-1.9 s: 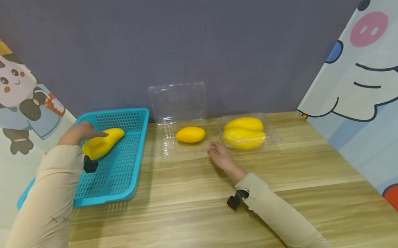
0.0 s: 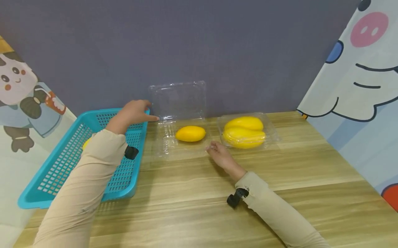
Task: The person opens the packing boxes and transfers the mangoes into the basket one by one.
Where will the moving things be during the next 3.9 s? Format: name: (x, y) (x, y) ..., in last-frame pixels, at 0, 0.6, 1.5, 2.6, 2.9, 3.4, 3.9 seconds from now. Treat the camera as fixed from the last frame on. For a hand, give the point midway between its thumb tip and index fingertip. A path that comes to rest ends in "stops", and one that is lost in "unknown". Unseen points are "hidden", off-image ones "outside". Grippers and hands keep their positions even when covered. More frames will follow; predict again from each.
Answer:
left hand: (155, 111) (174, 111) (187, 120) (193, 128) (195, 131) (195, 135) (194, 135)

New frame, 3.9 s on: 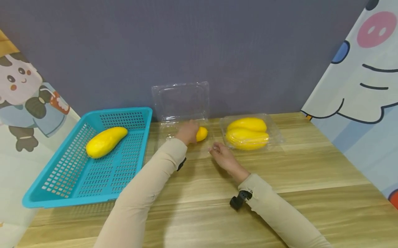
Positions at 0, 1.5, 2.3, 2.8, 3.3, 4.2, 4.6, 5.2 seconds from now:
small orange-yellow mango: (194, 134) (191, 133) (187, 126) (177, 122) (165, 119) (145, 119) (137, 123) hidden
left hand: (197, 135) (195, 134) (191, 126) (181, 123) (170, 119) (150, 118) (142, 120) unknown

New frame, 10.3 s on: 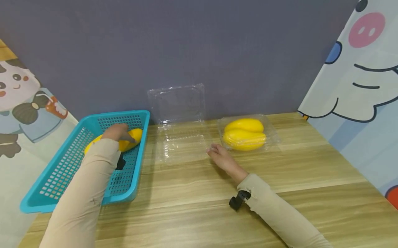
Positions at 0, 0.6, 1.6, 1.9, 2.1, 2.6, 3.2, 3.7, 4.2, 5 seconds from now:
left hand: (130, 135) (128, 131) (132, 123) (136, 120) (139, 118) (152, 117) (169, 120) (184, 124) (195, 127) (204, 129)
right hand: (211, 148) (213, 145) (213, 141) (214, 138) (218, 136) (239, 132) (270, 131) (284, 130) (281, 135) (277, 138)

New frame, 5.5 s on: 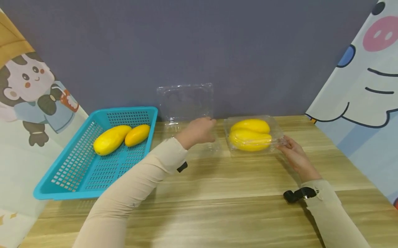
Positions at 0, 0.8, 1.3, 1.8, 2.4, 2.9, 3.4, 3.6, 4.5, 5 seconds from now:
left hand: (217, 131) (238, 136) (244, 140) (248, 142) (248, 144) (247, 145) (248, 142) (247, 140) (247, 145) (249, 145)

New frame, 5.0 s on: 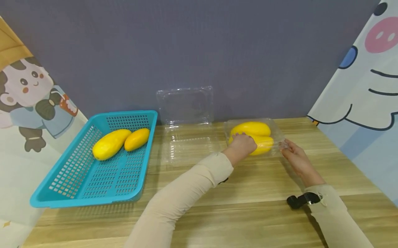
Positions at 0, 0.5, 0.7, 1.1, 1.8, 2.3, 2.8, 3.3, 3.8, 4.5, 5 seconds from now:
left hand: (250, 148) (250, 148) (248, 149) (247, 149) (249, 149) (263, 149) (272, 144) (274, 146) (274, 147) (273, 145) (276, 146)

